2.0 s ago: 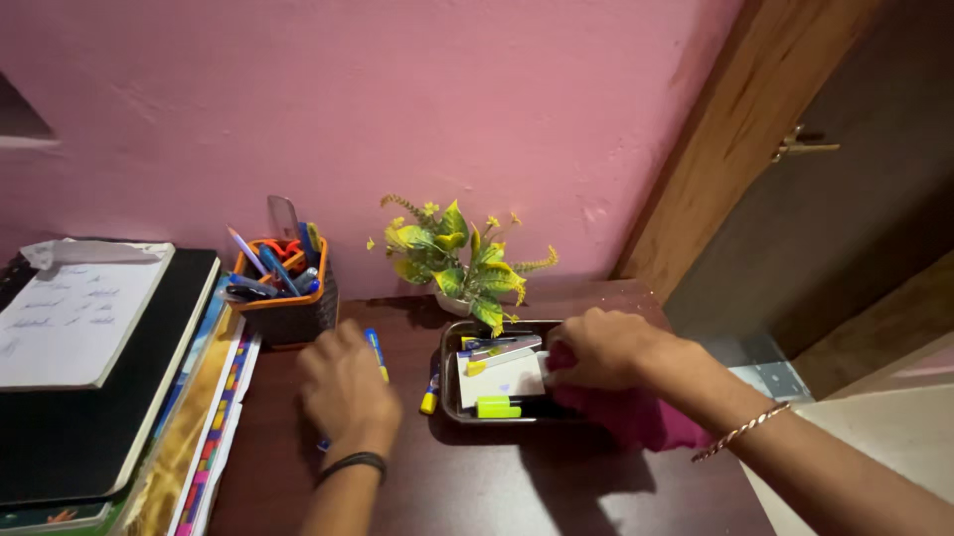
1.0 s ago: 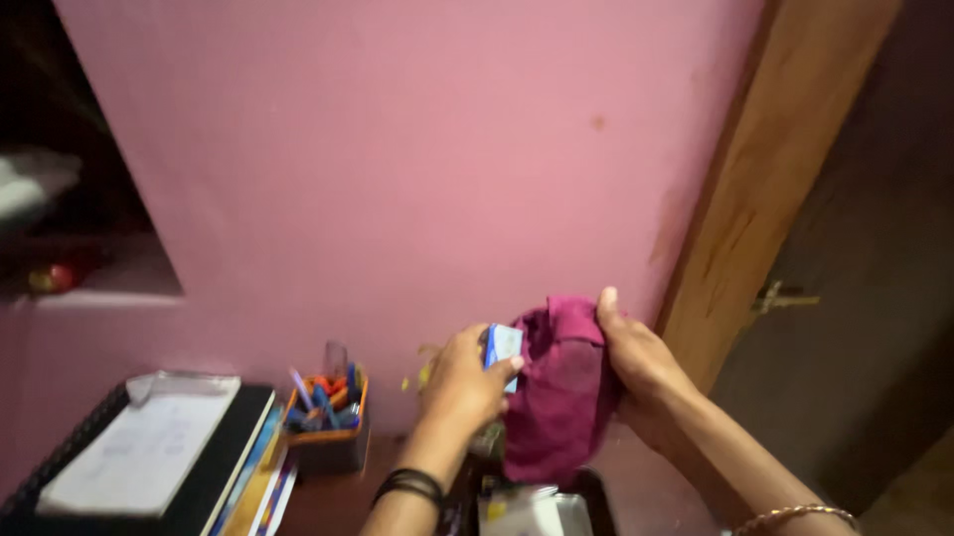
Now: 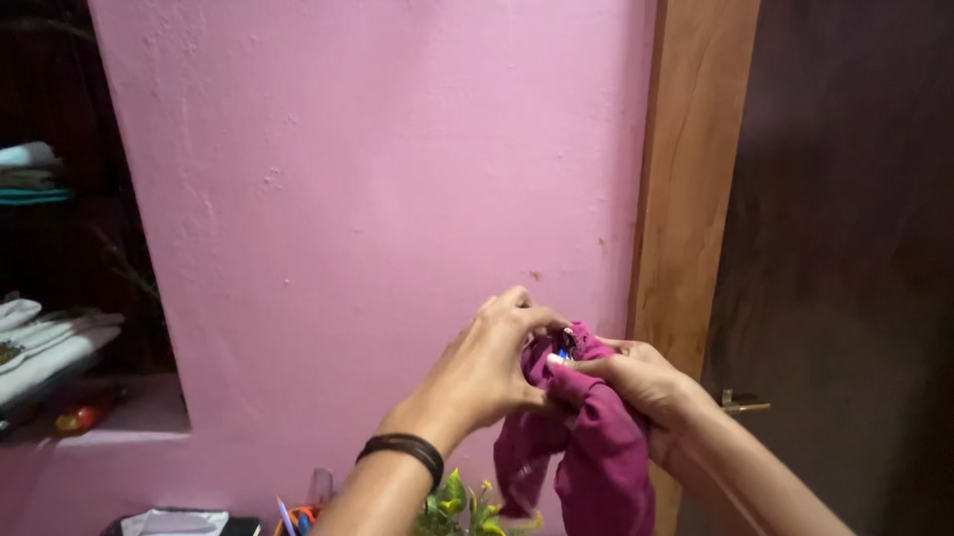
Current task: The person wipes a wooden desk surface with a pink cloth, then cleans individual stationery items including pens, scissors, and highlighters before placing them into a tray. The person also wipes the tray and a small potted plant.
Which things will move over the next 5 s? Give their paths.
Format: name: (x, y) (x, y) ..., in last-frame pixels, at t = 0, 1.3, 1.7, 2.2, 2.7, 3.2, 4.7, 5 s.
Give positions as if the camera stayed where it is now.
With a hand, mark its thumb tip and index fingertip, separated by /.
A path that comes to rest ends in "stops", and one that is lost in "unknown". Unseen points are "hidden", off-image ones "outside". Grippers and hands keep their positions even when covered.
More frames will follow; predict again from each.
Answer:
magenta cloth: (584, 439) (588, 434) (609, 435) (568, 393) (622, 422) (592, 429) outside outside
small blue and white box: (560, 357) (568, 358) (562, 326) (555, 288) (559, 312) (563, 337) outside outside
left hand: (556, 406)/(564, 328) (549, 372)/(567, 344) (573, 389)/(561, 352) (567, 300)/(542, 257) (574, 350)/(577, 293) (549, 356)/(543, 341) outside outside
right hand: (566, 362)/(558, 362) (562, 366)/(560, 392) (577, 348)/(591, 374) (612, 266)/(566, 301) (588, 280)/(571, 330) (585, 342)/(566, 360) outside outside

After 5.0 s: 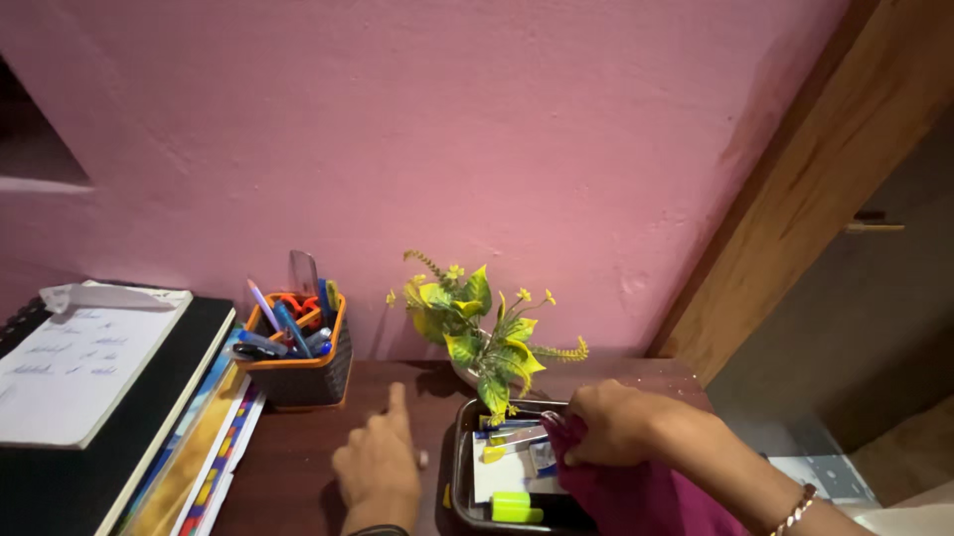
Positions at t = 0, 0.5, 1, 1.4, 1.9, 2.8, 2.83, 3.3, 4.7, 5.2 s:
magenta cloth: (634, 491) (624, 467) (597, 309) (783, 245) (849, 306) (803, 473) (803, 486) (766, 512) (701, 519) (611, 328)
blue glue stick with yellow end: (367, 414) (376, 403) (493, 385) (948, 312) (699, 365) (551, 395) (552, 410) (586, 465) (574, 496) (574, 496)
blue glue stick with yellow end: (449, 491) (449, 491) (449, 491) (449, 491) (449, 491) (449, 491) (449, 491) (449, 491) (413, 393) (452, 356)
left hand: (419, 455)/(391, 386) (374, 433)/(359, 419) (550, 367)/(546, 363) (819, 298)/(755, 277) (788, 286)/(745, 165) (542, 390)/(535, 367) (541, 402)/(536, 381) (562, 466)/(571, 446) (422, 430)/(406, 424) (597, 317)/(584, 323)
right hand: (572, 464)/(586, 435) (566, 439)/(580, 421) (637, 231)/(593, 246) (770, 166)/(736, 173) (754, 133)/(721, 170) (738, 337)/(713, 320) (735, 346)/(712, 327) (706, 415)/(669, 376) (639, 438)/(608, 415) (587, 224)/(576, 218)

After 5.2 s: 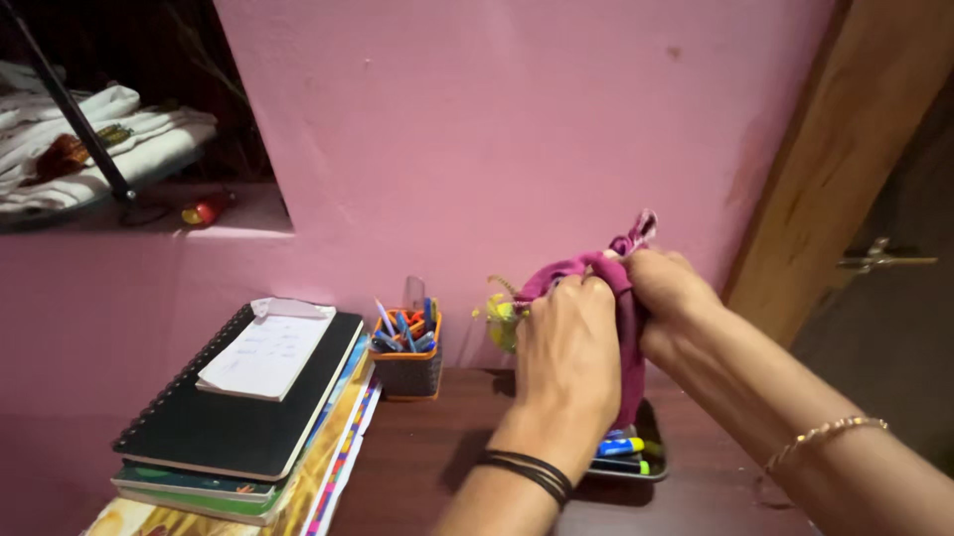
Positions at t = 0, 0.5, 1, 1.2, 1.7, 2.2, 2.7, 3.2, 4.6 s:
magenta cloth: (608, 305) (647, 333) (681, 311) (676, 311) (710, 301) (698, 294) (735, 423) (672, 481) (672, 481)
blue glue stick with yellow end: (521, 355) (568, 291) (652, 176) (658, 185) (649, 168) (606, 201) (605, 357) (576, 419) hidden
left hand: (601, 300)/(597, 308) (595, 262)/(607, 253) (625, 260)/(640, 213) (638, 245)/(638, 192) (682, 252)/(634, 174) (628, 235)/(606, 181) (592, 381)/(575, 356) (562, 436)/(544, 411) (604, 449)/(588, 429)
right hand: (606, 253)/(600, 251) (668, 221)/(624, 233) (648, 186)/(632, 208) (665, 173)/(635, 195) (640, 173)/(624, 204) (629, 205)/(616, 199) (658, 346)/(683, 356) (628, 437)/(607, 429) (621, 438)/(619, 421)

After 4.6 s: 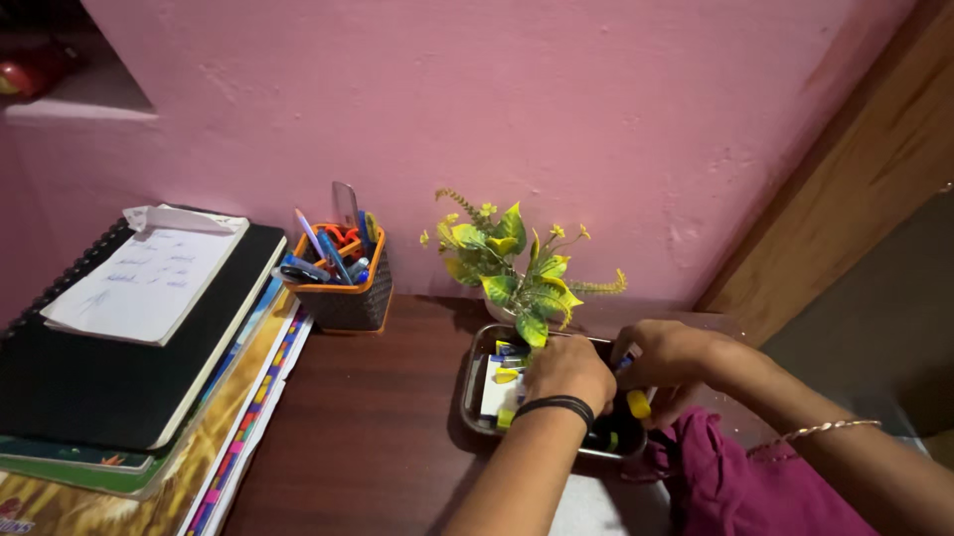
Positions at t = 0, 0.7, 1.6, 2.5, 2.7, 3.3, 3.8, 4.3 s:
blue glue stick with yellow end: (632, 387) hidden (615, 383) (607, 365) (607, 368) (601, 369) (630, 369) (630, 379)
blue glue stick with yellow end: hidden hidden hidden (590, 359) (597, 363) (510, 378) (437, 391) (437, 391)
dark rectangular stationery tray: (555, 393) (555, 393) (555, 393) (555, 393) (555, 393) (555, 393) (555, 393) (573, 405)
left hand: (600, 398)/(580, 371) (601, 361)/(604, 348) (580, 366)/(591, 352) (562, 366)/(574, 363) (569, 376)/(580, 367) (570, 383)/(578, 363) (577, 380)/(572, 367) (495, 416)/(497, 395)
right hand: (621, 386)/(616, 362) (626, 349)/(633, 331) (623, 401)/(613, 346) (598, 368)/(583, 337) (603, 381)/(593, 350) (608, 384)/(578, 343) (605, 375)/(599, 303) (645, 384)/(662, 377)

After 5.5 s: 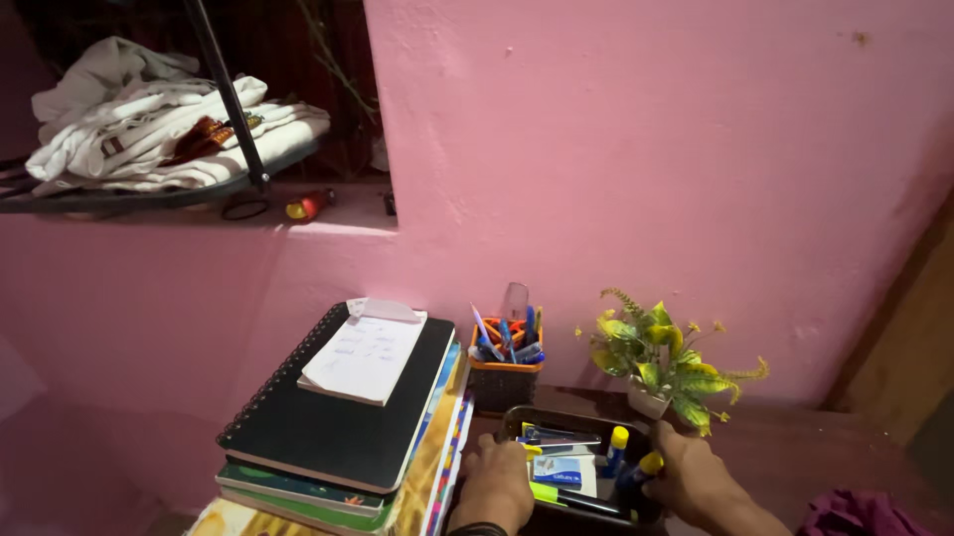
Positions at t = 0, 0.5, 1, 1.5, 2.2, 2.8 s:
blue glue stick with yellow end: (639, 475) (631, 461) (620, 444) (613, 433) (613, 433) hidden
left hand: (512, 490)/(517, 462) (514, 484)/(517, 461) (506, 484)/(509, 456) (502, 491)/(505, 462) (576, 340)/(544, 282) (676, 294)/(631, 217)
right hand: (649, 485)/(657, 441) (643, 454)/(635, 426) (632, 442)/(620, 405) (637, 437)/(635, 388) (708, 347)/(726, 261) (741, 261)/(785, 164)

